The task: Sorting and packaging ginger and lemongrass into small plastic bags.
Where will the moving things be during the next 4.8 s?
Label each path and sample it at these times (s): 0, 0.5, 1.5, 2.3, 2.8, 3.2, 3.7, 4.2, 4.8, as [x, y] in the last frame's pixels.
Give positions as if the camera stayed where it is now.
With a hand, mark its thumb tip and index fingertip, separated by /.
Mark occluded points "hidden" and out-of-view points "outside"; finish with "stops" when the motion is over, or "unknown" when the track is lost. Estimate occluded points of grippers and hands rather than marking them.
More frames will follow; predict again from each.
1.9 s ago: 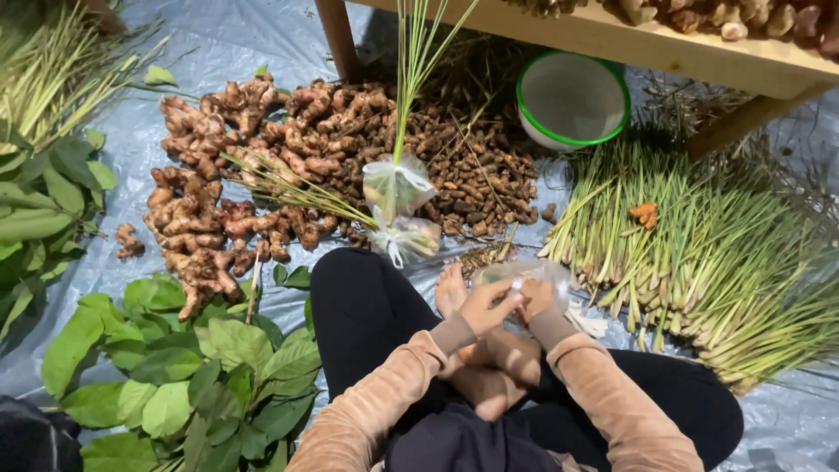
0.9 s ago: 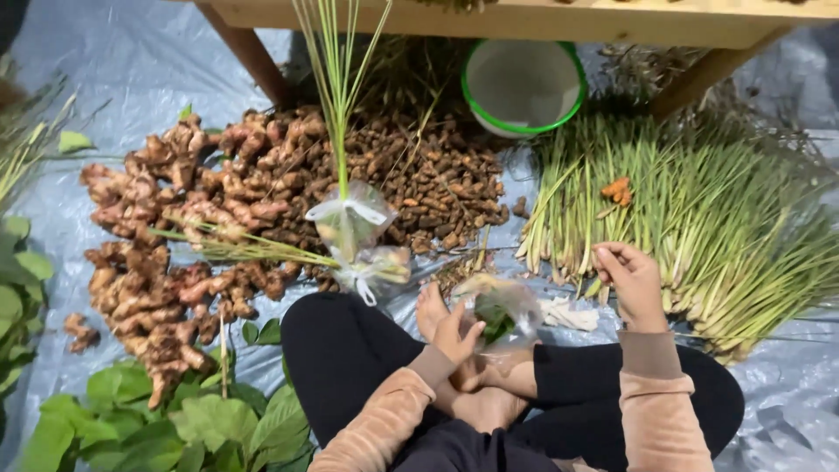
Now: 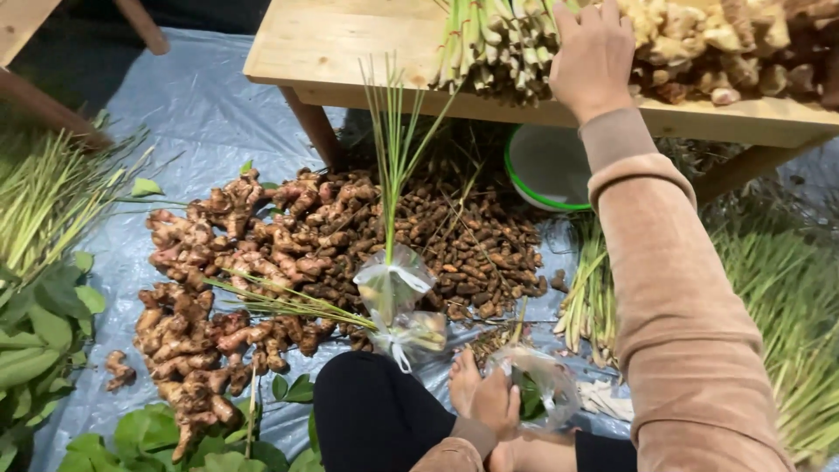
clear plastic bag filled with ginger and leaves: [536, 388] [531, 395] [559, 448] [569, 420] [562, 427] [566, 440] [572, 469] outside [568, 444]
small bunch of lemongrass stalks: hidden hidden [696, 438] [555, 369] [540, 368] [535, 362] [702, 446] [730, 453] outside
left hand: [515, 383]/[486, 364] [507, 391]/[492, 390] [526, 461]/[520, 432] [547, 425]/[544, 414] [551, 426]/[550, 412] [551, 421]/[555, 421] [594, 425]/[595, 418] [610, 451]/[612, 457] [562, 423]/[563, 423]
right hand: [558, 48]/[558, 8] [652, 28]/outside [617, 450]/[601, 451] [552, 418]/[561, 412] [577, 431]/[576, 426] [582, 432]/[588, 438] outside [623, 437]/[603, 431] [578, 428]/[583, 438]

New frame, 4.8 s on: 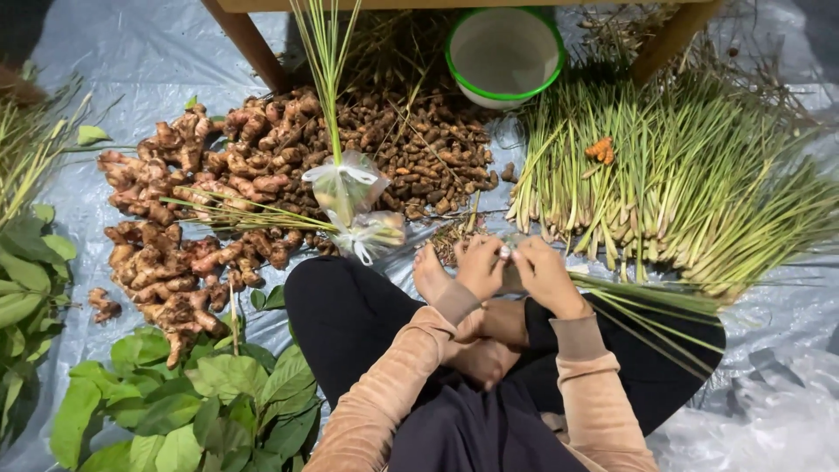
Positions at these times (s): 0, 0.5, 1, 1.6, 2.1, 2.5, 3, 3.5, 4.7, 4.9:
clear plastic bag filled with ginger and leaves: [507, 273] [509, 275] [515, 275] [506, 267] [518, 267] [500, 250] [447, 241] [390, 157] [403, 152] [403, 152]
small bunch of lemongrass stalks: [627, 296] [619, 323] [625, 313] [623, 301] [625, 263] [601, 244] [456, 134] [309, 83] [303, 128] [303, 128]
left hand: [503, 260]/[503, 258] [503, 263]/[500, 261] [509, 278]/[505, 264] [492, 320]/[489, 305] [522, 254]/[520, 257] [520, 239]/[525, 243] [469, 249]/[477, 248] [382, 241]/[384, 227] [427, 255]/[431, 249] [434, 259]/[438, 253]
right hand: [512, 254]/[518, 263] [513, 274]/[512, 262] [530, 254]/[530, 253] [551, 249]/[548, 247] [522, 252]/[521, 250] [517, 283]/[529, 262] [459, 239]/[451, 223] [359, 136]/[368, 150] [486, 217]/[510, 182] [600, 239]/[618, 223]

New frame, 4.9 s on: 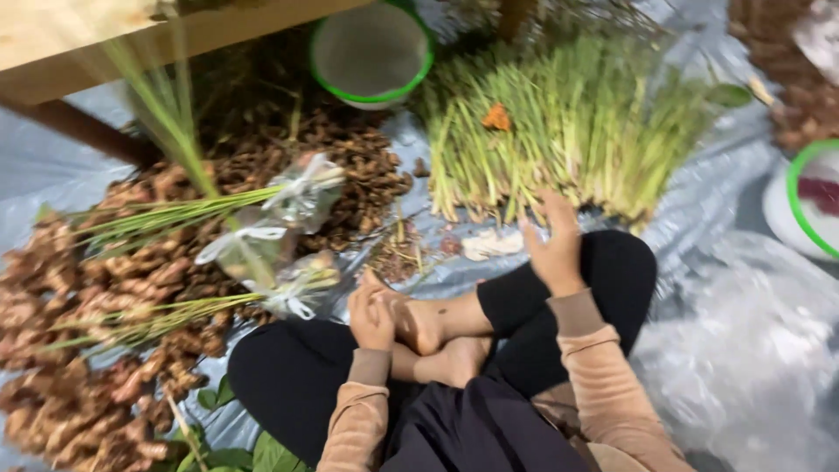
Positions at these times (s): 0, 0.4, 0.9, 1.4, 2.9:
empty clear plastic bag: hidden hidden [748, 249] [463, 186] [435, 234]
left hand: [379, 297]/[381, 289] [384, 302]/[388, 294] [383, 301]/[387, 295] [415, 262]/[395, 237] [461, 265]/[445, 228]
right hand: [525, 224]/[535, 204] [698, 249]/[707, 237] [708, 241]/[751, 244] [484, 271]/[476, 235] [447, 261]/[444, 255]

